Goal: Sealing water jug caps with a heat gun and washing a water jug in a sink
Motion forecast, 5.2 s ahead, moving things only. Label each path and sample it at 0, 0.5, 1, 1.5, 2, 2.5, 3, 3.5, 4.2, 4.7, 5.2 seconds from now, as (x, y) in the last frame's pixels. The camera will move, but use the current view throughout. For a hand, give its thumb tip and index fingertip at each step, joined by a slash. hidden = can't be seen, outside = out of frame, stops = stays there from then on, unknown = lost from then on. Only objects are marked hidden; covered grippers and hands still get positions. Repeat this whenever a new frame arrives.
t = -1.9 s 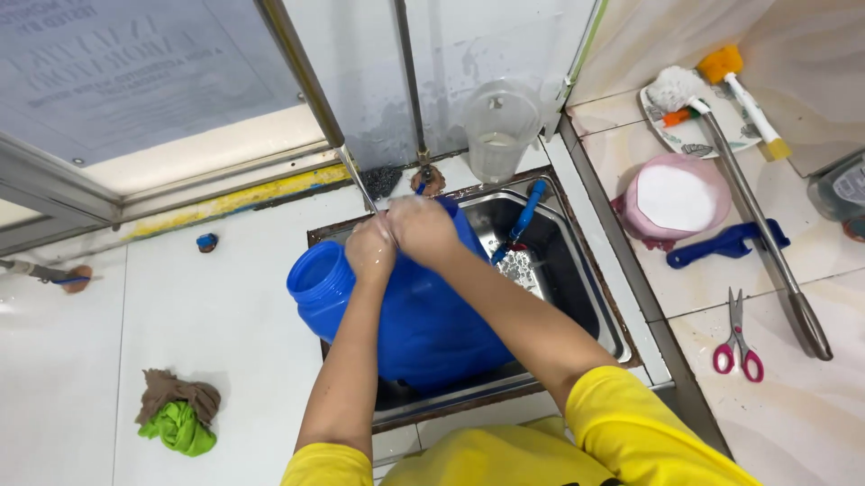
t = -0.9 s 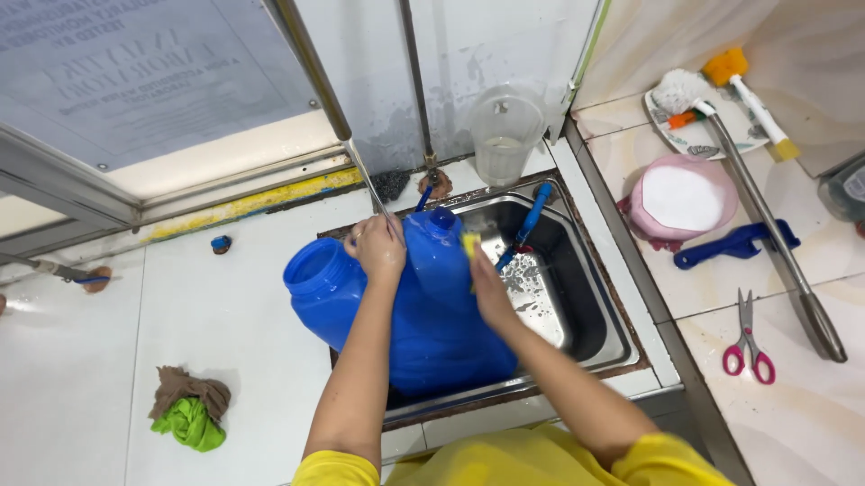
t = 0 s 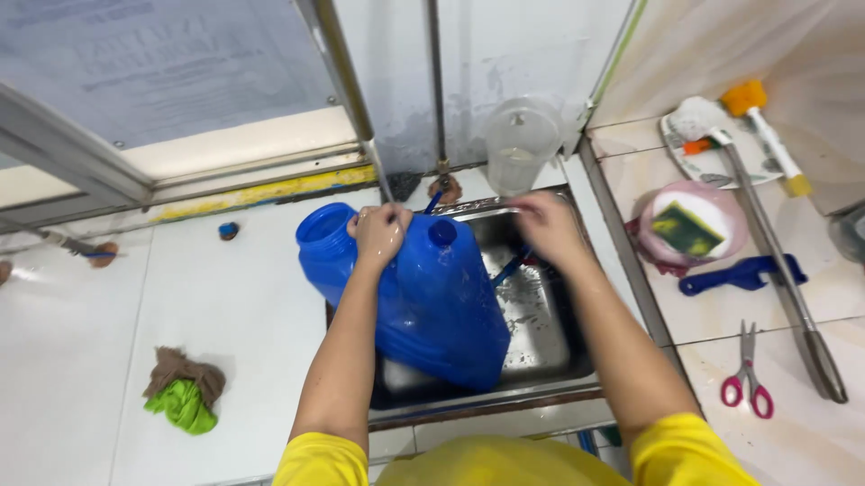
large blue water jug: (412, 294) (420, 297) (424, 295) (422, 297) (432, 291) (424, 298) (441, 291) (460, 298) (427, 280) (453, 301) (454, 307)
small dark blue screw cap: (442, 234) (423, 228) (399, 220) (408, 188) (452, 179) (376, 239) (536, 244) stops
left hand: (408, 214)/(404, 221) (375, 212)/(376, 219) (371, 210)/(377, 218) (393, 219)/(395, 206) (460, 214)/(442, 200) (422, 255)/(382, 209) (393, 227)/(406, 206) (449, 222)/(457, 228) (455, 226)/(450, 229) (503, 286)/(481, 261) (500, 288)/(467, 283)
right hand: (526, 218)/(515, 204) (384, 234)/(400, 215) (396, 214)/(383, 206) (400, 188)/(396, 182) (456, 179)/(458, 164) (410, 241)/(388, 234) (427, 200)/(436, 203) (487, 220)/(494, 227) (487, 194)/(483, 172) (656, 217)/(673, 209) (667, 242)/(676, 221)

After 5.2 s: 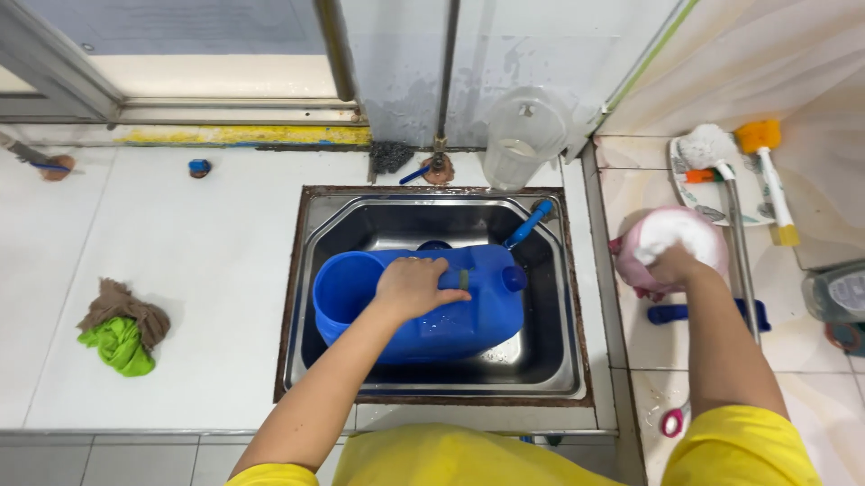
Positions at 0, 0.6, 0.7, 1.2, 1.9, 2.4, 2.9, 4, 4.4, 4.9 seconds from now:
large blue water jug: (419, 305) (417, 303) (421, 304) (413, 304) (410, 297) (410, 300) (397, 285) (354, 299) (345, 297) (365, 324)
yellow and green sponge: hidden (469, 235) (468, 235) (462, 234) (452, 234) (516, 277) (537, 284) (348, 274) (444, 308) (453, 268)
left hand: (470, 295)/(438, 282) (455, 289)/(440, 268) (456, 288)/(441, 267) (453, 291)/(440, 276) (464, 267)/(460, 253) (454, 237)/(434, 250) (427, 292)/(410, 291) (283, 284)/(271, 289) (282, 289)/(270, 289) (269, 337)/(274, 316)
right hand: (645, 270)/(658, 249) (479, 236)/(478, 244) (463, 250)/(462, 256) (449, 261)/(461, 265) (415, 299)/(420, 280) (516, 284)/(519, 267) (548, 276)/(551, 274) (332, 300)/(333, 276) (423, 306)/(435, 295) (454, 271)/(438, 258)

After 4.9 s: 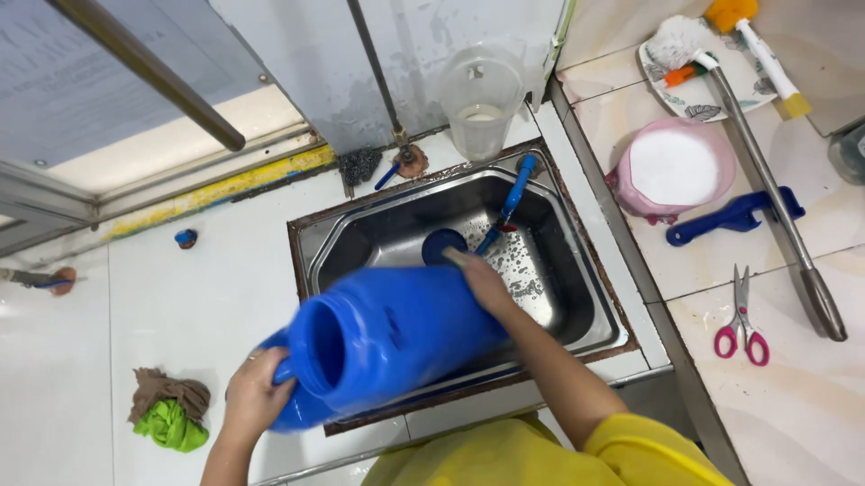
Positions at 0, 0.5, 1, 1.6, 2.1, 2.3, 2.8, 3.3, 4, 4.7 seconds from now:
large blue water jug: (385, 337) (393, 362) (407, 359) (410, 363) (399, 371) (395, 365) (414, 358) (403, 341) (347, 320) (435, 298)
yellow and green sponge: (456, 255) (485, 289) (506, 272) (645, 186) (674, 191) (670, 189) (660, 182) stops
large round dark blue lid: (443, 248) (443, 248) (443, 248) (443, 248) (443, 248) (443, 248) (448, 252) (434, 252) (411, 206) (402, 218)
left hand: (297, 379)/(295, 357) (300, 392)/(305, 379) (313, 385)/(309, 387) (307, 386)/(307, 383) (307, 396)/(310, 382) (303, 393)/(308, 377) (318, 385)/(322, 370) (322, 382)/(317, 372) (323, 331)/(289, 287) (420, 279)/(408, 255)
right hand: (453, 260)/(435, 251) (489, 292)/(483, 279) (505, 273)/(501, 275) (646, 177)/(654, 166) (605, 196)/(604, 178) (645, 189)/(645, 183) (468, 238)/(467, 234) (441, 241)/(435, 231) (406, 184)/(373, 167) (405, 196)/(379, 186)

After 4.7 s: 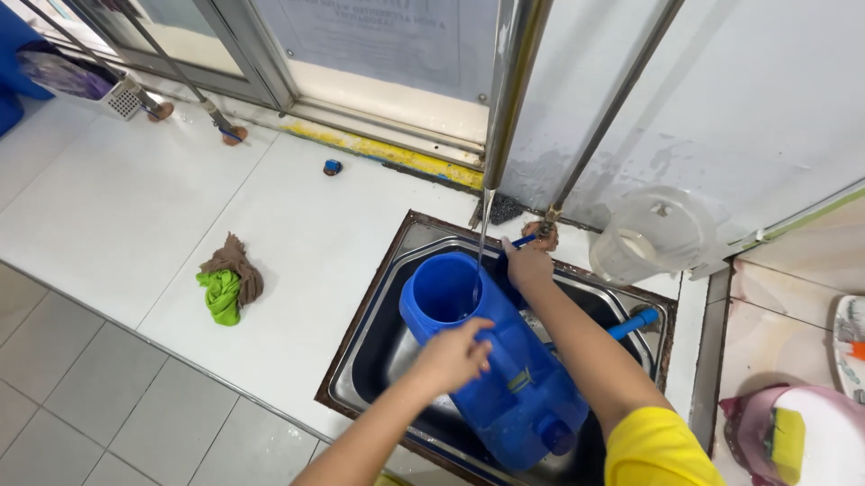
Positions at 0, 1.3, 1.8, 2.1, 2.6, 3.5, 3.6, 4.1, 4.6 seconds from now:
large round dark blue lid: (506, 277) (511, 246) (433, 262) (463, 272) (453, 291) (469, 260) (468, 258) (449, 277) (489, 281)
left hand: (493, 345)/(496, 316) (511, 216)/(502, 204) (499, 282)/(503, 260) (470, 227)/(459, 229) (431, 263)/(439, 269) (519, 283)/(529, 247) (520, 277)/(535, 247) (443, 244)/(446, 231) (493, 321)/(508, 293)
right hand: (520, 260)/(505, 236) (528, 221)/(516, 225) (496, 236)/(477, 235) (503, 243)/(493, 242) (456, 213)/(461, 251) (533, 268)/(521, 268) (529, 268)/(522, 268) (473, 290)/(474, 272) (529, 295)/(531, 282)

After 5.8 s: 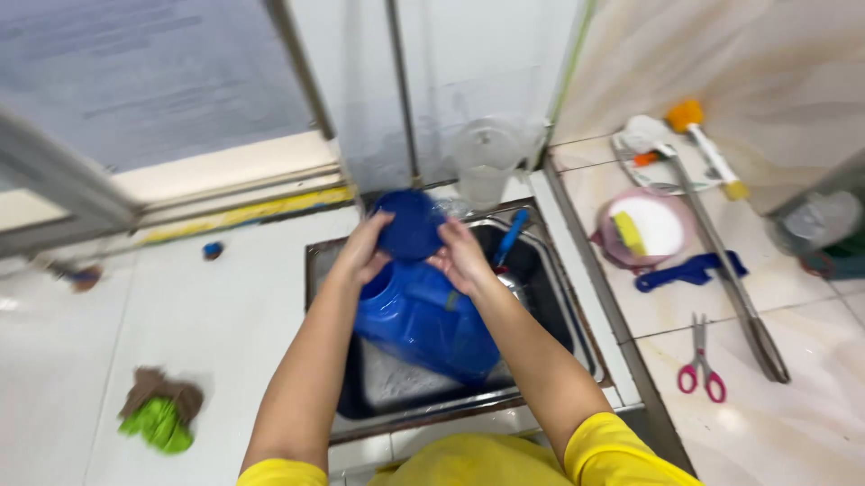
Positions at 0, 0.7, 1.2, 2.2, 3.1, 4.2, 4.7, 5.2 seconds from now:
yellow and green sponge: (629, 234) (630, 227) (433, 248) (415, 270) (644, 228) stops
large round dark blue lid: (407, 225) (419, 248) (431, 241) (438, 254) (393, 252) (340, 245) (375, 262) (378, 235)
left hand: (401, 214)/(370, 206) (406, 254)/(401, 242) (410, 218)/(412, 226) (407, 234)/(414, 247) (374, 250)/(374, 233) (325, 236)/(325, 226) (344, 224)/(350, 214) (379, 219)/(391, 198)
right hand: (447, 223)/(450, 217) (623, 235)/(631, 220) (446, 252)/(434, 241) (425, 264)/(419, 265) (541, 207)/(540, 192) (382, 218)/(373, 225) (404, 253)/(404, 236) (400, 253)/(398, 247)

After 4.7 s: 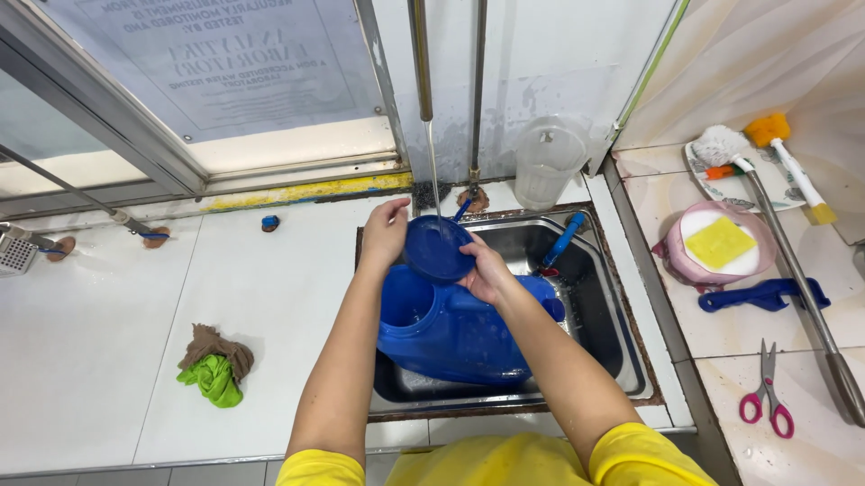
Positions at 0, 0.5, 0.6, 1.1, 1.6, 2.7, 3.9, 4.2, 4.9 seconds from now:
large blue water jug: (462, 328) (462, 328) (462, 328) (462, 328) (462, 328) (462, 328) (423, 269) (420, 269) (424, 260)
large round dark blue lid: (438, 248) (452, 221) (456, 219) (410, 207) (443, 238) (430, 230) (265, 359) stops
left hand: (405, 208)/(411, 200) (442, 206)/(456, 187) (442, 203)/(463, 189) (391, 229)/(403, 200) (442, 194)/(429, 176) (443, 216)/(438, 202) (375, 322)/(335, 302) (482, 284)/(425, 233) (423, 222)/(366, 213)
right hand: (459, 243)/(459, 226) (454, 243)/(453, 237) (448, 247)/(439, 242) (430, 212)/(414, 225) (467, 202)/(444, 205) (441, 197)/(442, 224) (393, 204)/(416, 208) (399, 185)/(401, 203) (433, 210)/(431, 213)

